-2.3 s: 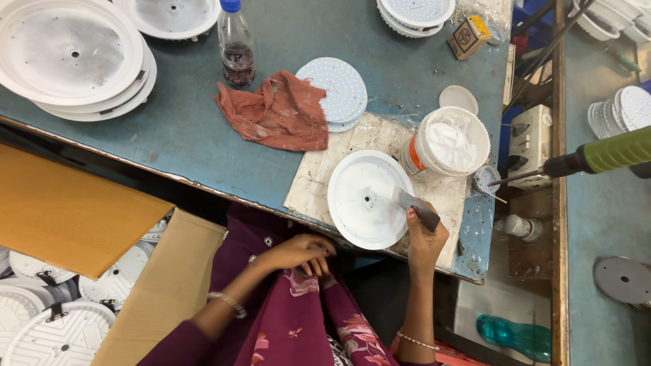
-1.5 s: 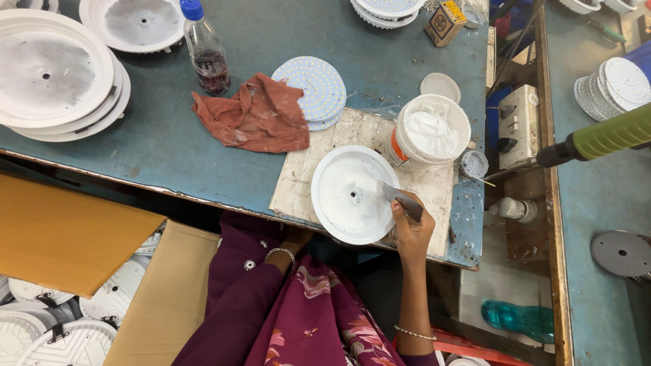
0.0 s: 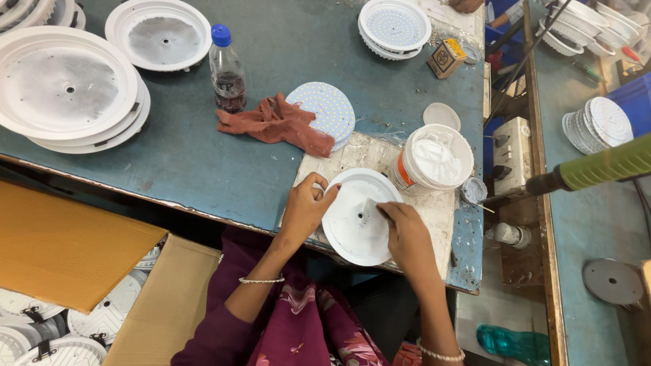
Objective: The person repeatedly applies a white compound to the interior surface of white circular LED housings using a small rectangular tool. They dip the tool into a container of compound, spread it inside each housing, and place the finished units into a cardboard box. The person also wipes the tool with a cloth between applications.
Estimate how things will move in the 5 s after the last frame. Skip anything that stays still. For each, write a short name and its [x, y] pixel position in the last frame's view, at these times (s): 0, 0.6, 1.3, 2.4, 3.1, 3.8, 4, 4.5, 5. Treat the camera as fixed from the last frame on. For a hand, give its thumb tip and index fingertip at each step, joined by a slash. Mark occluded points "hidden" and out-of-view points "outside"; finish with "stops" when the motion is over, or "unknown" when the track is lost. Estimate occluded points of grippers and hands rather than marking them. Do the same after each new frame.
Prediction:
metal scraper blade: [372, 210] [373, 232] [363, 255] [366, 243] [384, 245] [401, 227] [399, 226] [454, 191] [423, 156]
white round LED housing: [362, 217] [360, 216] [360, 218] [360, 217] [361, 217] [375, 227] stops
round LED circuit board: [321, 113] [321, 113] [321, 113] [321, 113] [321, 113] [323, 110] [325, 110] [309, 47] [310, 153]
left hand: [336, 190]/[325, 196] [337, 184]/[324, 199] [337, 186]/[323, 200] [337, 186]/[324, 200] [336, 185]/[322, 200] [348, 123]/[314, 64] [343, 128]/[313, 67] [279, 28]/[313, 27] [264, 133]/[318, 115]
right hand: [390, 219]/[380, 204] [385, 239]/[382, 224] [378, 256]/[350, 240] [377, 252]/[360, 235] [396, 254]/[375, 240] [395, 227]/[394, 217] [393, 228]/[391, 217] [444, 192]/[443, 179] [432, 159]/[424, 154]

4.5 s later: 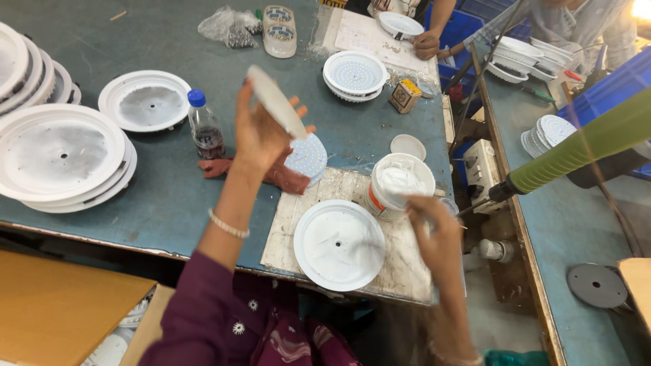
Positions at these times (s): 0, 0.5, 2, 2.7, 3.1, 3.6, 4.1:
metal scraper blade: [419, 211] [394, 183] [404, 185] [333, 238] [368, 218] [357, 245] [375, 243]
round LED circuit board: [277, 102] [285, 190] [331, 223] [343, 238] [344, 244] [345, 247] [351, 249]
left hand: [248, 90]/[279, 85] [239, 177]/[288, 157] [293, 202]/[336, 195] [308, 219]/[347, 218] [317, 223]/[355, 221] [324, 231]/[350, 230] [339, 237]/[359, 228]
right hand: [411, 213]/[408, 201] [402, 185]/[394, 182] [418, 187]/[410, 175] [340, 275]/[333, 237] [381, 238]/[378, 218] [364, 256]/[358, 236] [367, 243]/[368, 228]

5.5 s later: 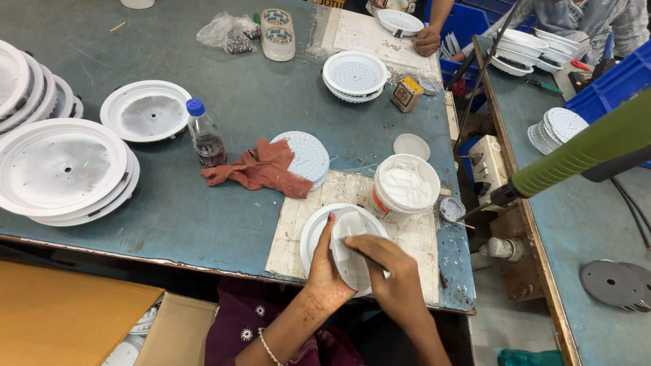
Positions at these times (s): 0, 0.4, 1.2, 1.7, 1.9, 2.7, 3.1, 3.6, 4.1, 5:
metal scraper blade: [364, 254] [372, 248] [387, 265] [353, 281] [372, 277] [372, 235] [348, 281] [349, 286] [422, 255] [436, 252]
white round LED housing: [344, 250] [344, 250] [344, 250] [344, 250] [344, 250] [344, 250] [344, 250] [344, 250] [344, 250] [356, 260]
round LED circuit board: [352, 249] [351, 252] [344, 248] [342, 241] [336, 239] [348, 241] [346, 240] [340, 239] [328, 225] [358, 260]
left hand: [328, 218]/[360, 222] [321, 222]/[357, 225] [315, 231]/[352, 224] [331, 247]/[332, 212] [318, 240]/[330, 212] [320, 230]/[352, 222] [312, 222]/[353, 217] [303, 217]/[344, 209] [294, 209]/[338, 197] [360, 260]/[345, 214]
right hand: [368, 258]/[352, 238] [384, 259]/[373, 242] [382, 268]/[382, 258] [355, 288]/[352, 267] [368, 280]/[367, 266] [366, 243]/[366, 229] [361, 290]/[348, 268] [366, 308]/[345, 277] [421, 260]/[422, 248] [429, 235]/[432, 227]

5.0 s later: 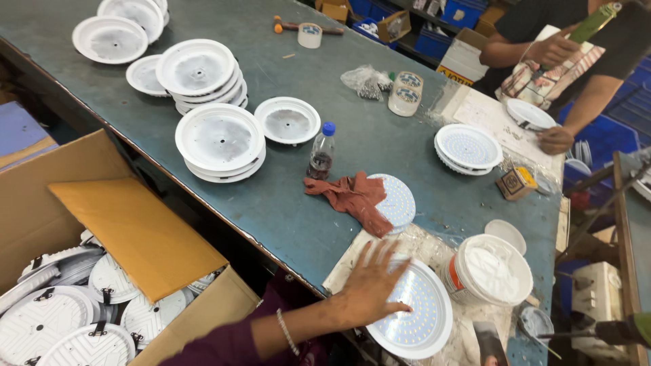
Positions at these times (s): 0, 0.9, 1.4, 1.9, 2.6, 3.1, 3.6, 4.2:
metal scraper blade: [489, 341] [474, 329] [475, 327] [482, 325] [479, 320] [478, 318] [484, 318] hidden
white round LED housing: [407, 307] [381, 136] [396, 128] stops
round LED circuit board: [409, 308] [383, 137] [399, 124] stops
white round LED housing: [92, 349] [92, 349] [92, 349] [92, 349] [92, 349] [92, 349] [92, 349] [104, 362]
left hand: [407, 311]/[407, 259] [363, 133]/[355, 132] [406, 154]/[403, 139] [366, 351]/[362, 326] [358, 296]/[359, 281] [327, 293]/[328, 303] [177, 297]/[179, 306] [103, 345]/[57, 347]
right hand: [487, 319]/[493, 311] [475, 336]/[479, 326] [474, 334]/[478, 324] [482, 334]/[487, 323] [481, 328]/[485, 318] [480, 325]/[483, 317] [485, 321]/[484, 317] [436, 292]/[439, 288]

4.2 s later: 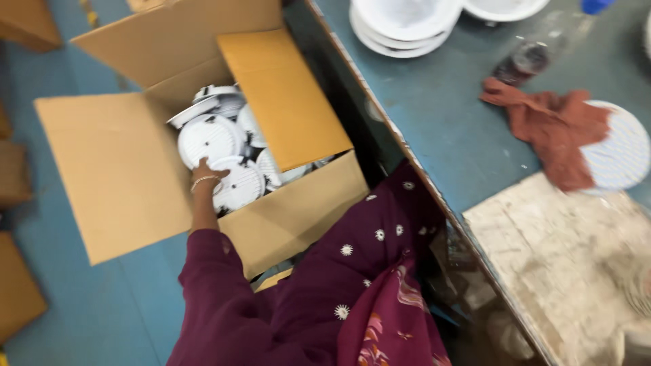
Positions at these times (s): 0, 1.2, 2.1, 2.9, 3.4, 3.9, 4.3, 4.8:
metal scraper blade: hidden [622, 364] outside outside [608, 344] [599, 324] [598, 325] [608, 346]
white round LED housing: [236, 185] [242, 175] [628, 304] [565, 285] [571, 289] [556, 277] [551, 276] [544, 279]
left hand: [236, 169]/[207, 154] [238, 157]/[225, 143] [529, 335]/[559, 337] [539, 230]/[558, 225] [518, 238]/[533, 222] [549, 216]/[558, 219] [545, 213]/[557, 218] [530, 213]/[543, 220]
right hand: [584, 315]/[593, 314] outside/[630, 364] outside outside outside/[615, 345] [608, 348]/[602, 328] [605, 349]/[598, 330] outside/[624, 343]

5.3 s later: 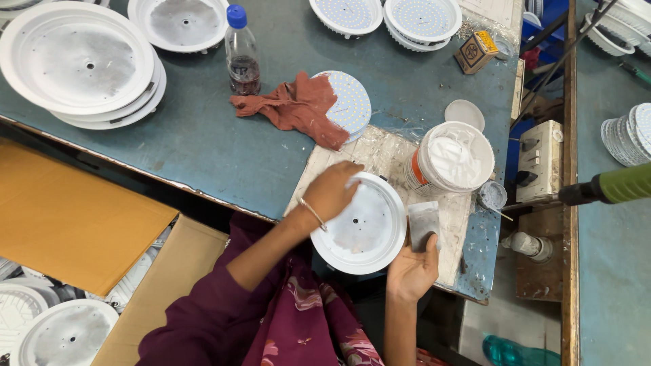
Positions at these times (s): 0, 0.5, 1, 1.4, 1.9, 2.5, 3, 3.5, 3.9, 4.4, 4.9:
metal scraper blade: [424, 225] [408, 227] [358, 206] [325, 174] [327, 177] [325, 176] [323, 164] [358, 142] [357, 147] [321, 125] [206, 114]
left hand: [356, 185]/[359, 166] [359, 235]/[363, 228] [354, 223]/[354, 218] [324, 189]/[322, 183] [325, 192]/[322, 186] [324, 190]/[322, 184] [324, 176]/[321, 172] [351, 156]/[355, 150] [350, 159]/[352, 154] [318, 142]/[319, 137] [208, 127]/[213, 122]
right hand: [436, 237]/[431, 216] [416, 239]/[408, 228] [374, 221]/[361, 205] [376, 209]/[393, 182] [378, 202]/[386, 175] [378, 203]/[390, 179] [392, 225]/[393, 216] [397, 233]/[386, 230] [400, 211]/[385, 226] [407, 237]/[406, 228] [313, 127]/[317, 120]

